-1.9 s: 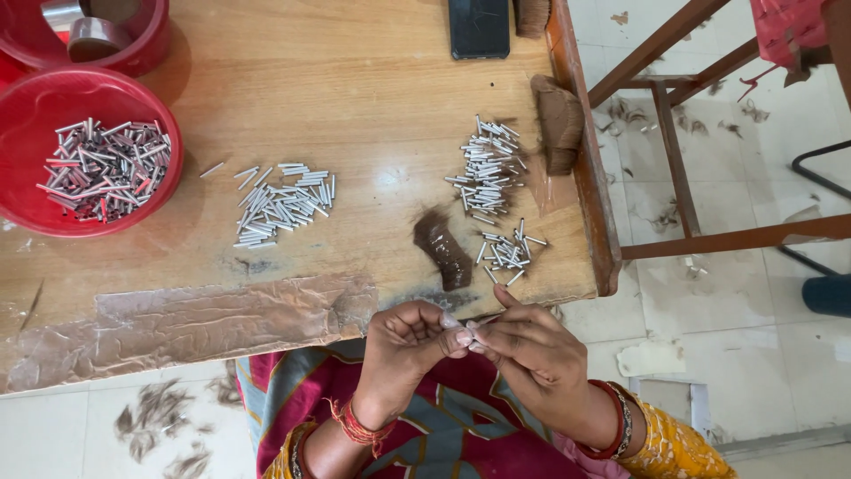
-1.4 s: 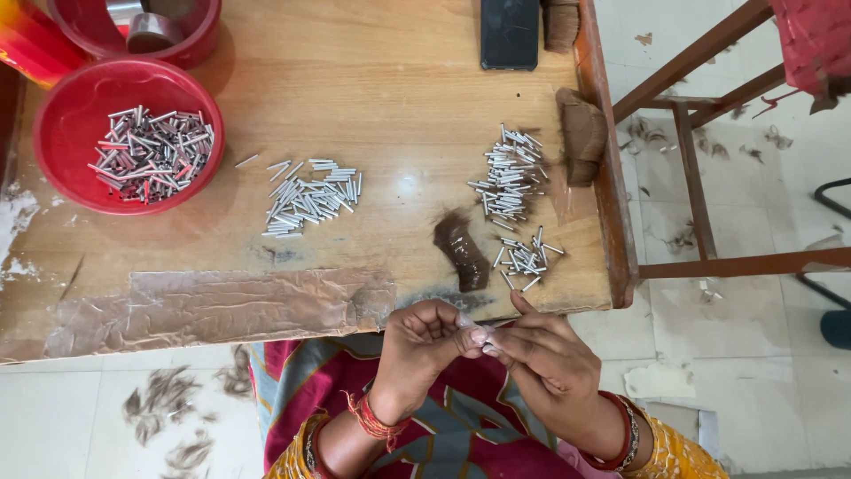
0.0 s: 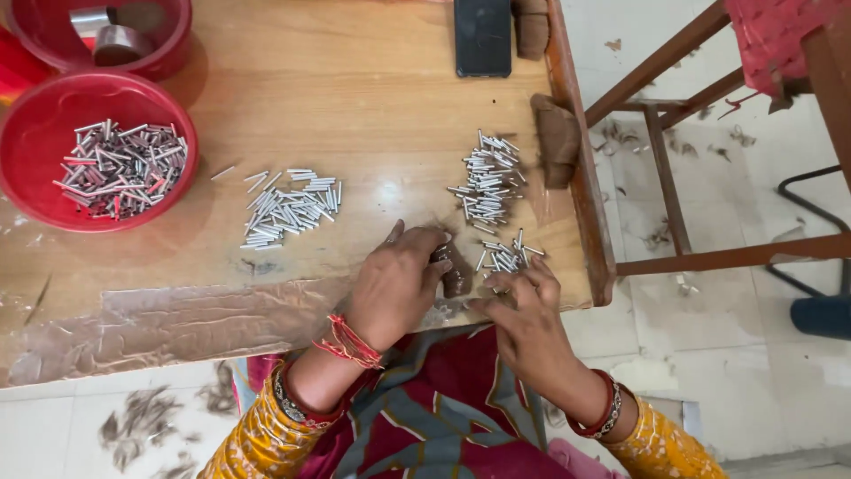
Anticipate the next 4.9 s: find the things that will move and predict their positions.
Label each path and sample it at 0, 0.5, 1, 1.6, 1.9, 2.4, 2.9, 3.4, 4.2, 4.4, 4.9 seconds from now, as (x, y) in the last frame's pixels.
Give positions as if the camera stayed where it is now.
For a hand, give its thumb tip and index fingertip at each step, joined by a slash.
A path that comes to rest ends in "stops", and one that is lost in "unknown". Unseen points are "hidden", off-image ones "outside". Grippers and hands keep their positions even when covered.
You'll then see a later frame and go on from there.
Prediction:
small tuft of brown bristles: hidden hidden hidden (459, 317) (457, 330) (469, 333) (461, 342) (456, 344) (489, 348) (488, 353) (469, 335)
left hand: (438, 266)/(443, 238) (456, 298)/(462, 235) (463, 306)/(463, 237) (434, 288)/(417, 244) (442, 325)/(432, 313) (458, 351)/(454, 352) (447, 364)/(451, 361) (241, 265)/(241, 257) (469, 340)/(466, 329) (470, 341)/(467, 332) (454, 332)/(451, 323)
right hand: (501, 319)/(472, 306) (479, 321)/(472, 307) (484, 323)/(477, 316) (482, 332)/(470, 316) (474, 345)/(470, 324) (480, 366)/(476, 330) (482, 366)/(468, 351) (484, 350)/(471, 332) (499, 359)/(495, 346) (494, 362)/(495, 347) (487, 348)/(481, 330)

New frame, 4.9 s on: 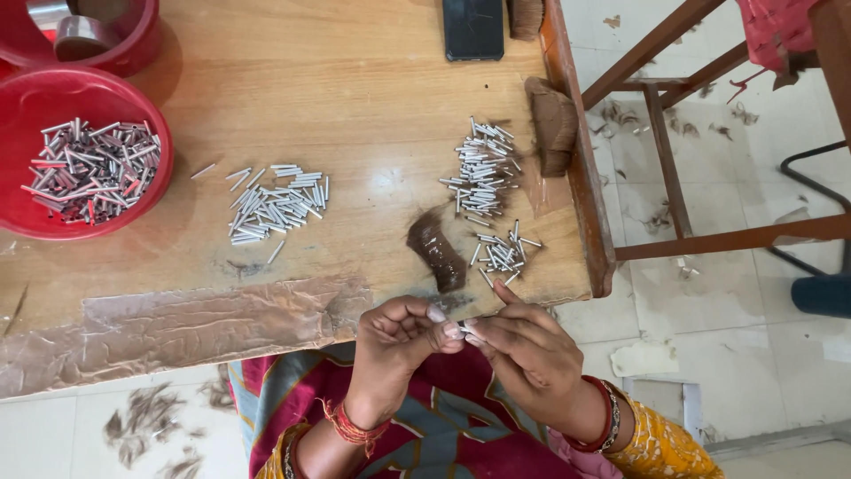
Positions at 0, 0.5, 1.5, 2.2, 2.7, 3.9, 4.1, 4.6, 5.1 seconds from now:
small silver metal tube: (465, 327) (484, 321) hidden hidden hidden hidden hidden hidden hidden
small silver metal tube: (277, 253) (277, 253) (277, 253) (277, 253) (277, 253) (277, 253) (277, 253) (277, 253) (377, 300)
left hand: (445, 325)/(443, 316) (452, 334)/(447, 320) (422, 258)/(420, 228) (449, 292)/(453, 227) (452, 297)/(453, 227) (438, 335)/(444, 330) (451, 339)/(449, 341) (445, 352)/(443, 351) (319, 269)/(312, 254)
right hand: (479, 341)/(472, 323) (479, 357)/(479, 322) (511, 277)/(509, 254) (472, 317)/(465, 303) (474, 317)/(463, 305) (472, 345)/(468, 333) (467, 350)/(466, 330) (477, 357)/(460, 340) (483, 341)/(464, 326)

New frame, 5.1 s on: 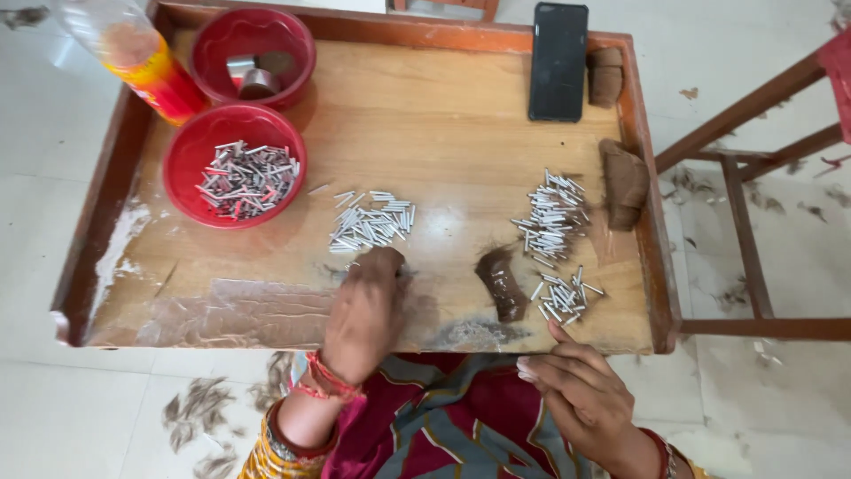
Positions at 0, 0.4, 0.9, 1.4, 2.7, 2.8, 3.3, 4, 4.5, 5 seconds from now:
small silver metal tube: (447, 316) (526, 369) (533, 380) (526, 353) hidden hidden hidden hidden hidden hidden
small tuft of brown bristles: (513, 359) (533, 370) (536, 381) (521, 352) hidden hidden hidden hidden hidden hidden
left hand: (399, 283)/(396, 269) (515, 359)/(514, 347) (515, 368)/(513, 357) (505, 352)/(503, 343) (499, 290)/(494, 258) (502, 289)/(503, 260) (512, 319)/(520, 257) (510, 309)/(519, 247) (484, 311)/(475, 276) (497, 360)/(499, 354)
right hand: (545, 372)/(529, 353) (548, 382)/(544, 368) (538, 385)/(542, 370) (541, 366)/(537, 344) (569, 322)/(569, 299) (563, 343)/(538, 322) (542, 346)/(525, 330) (533, 353)/(523, 343) (532, 355)/(518, 333) (524, 371)/(524, 355)

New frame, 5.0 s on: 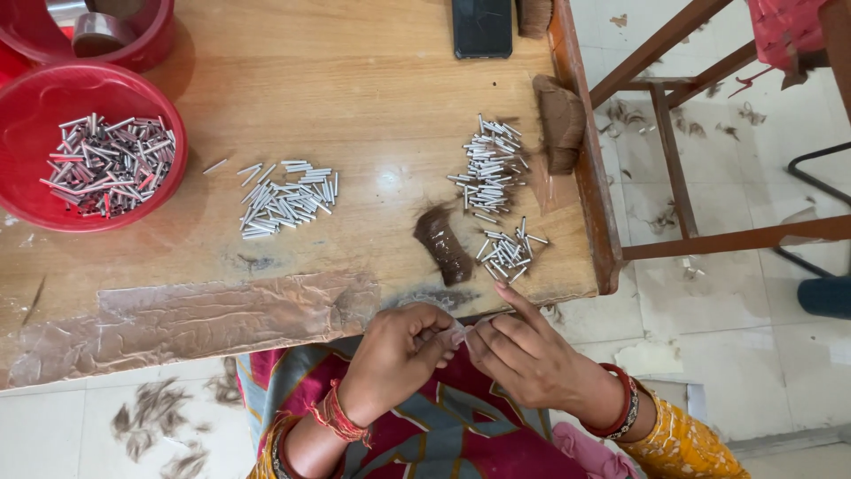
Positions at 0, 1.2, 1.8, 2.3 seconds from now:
small tuft of brown bristles: (465, 322) (460, 335) (464, 335) (477, 346)
left hand: (447, 338)/(449, 331) (258, 243)/(260, 224) (252, 238)/(265, 205) (457, 334)/(457, 317)

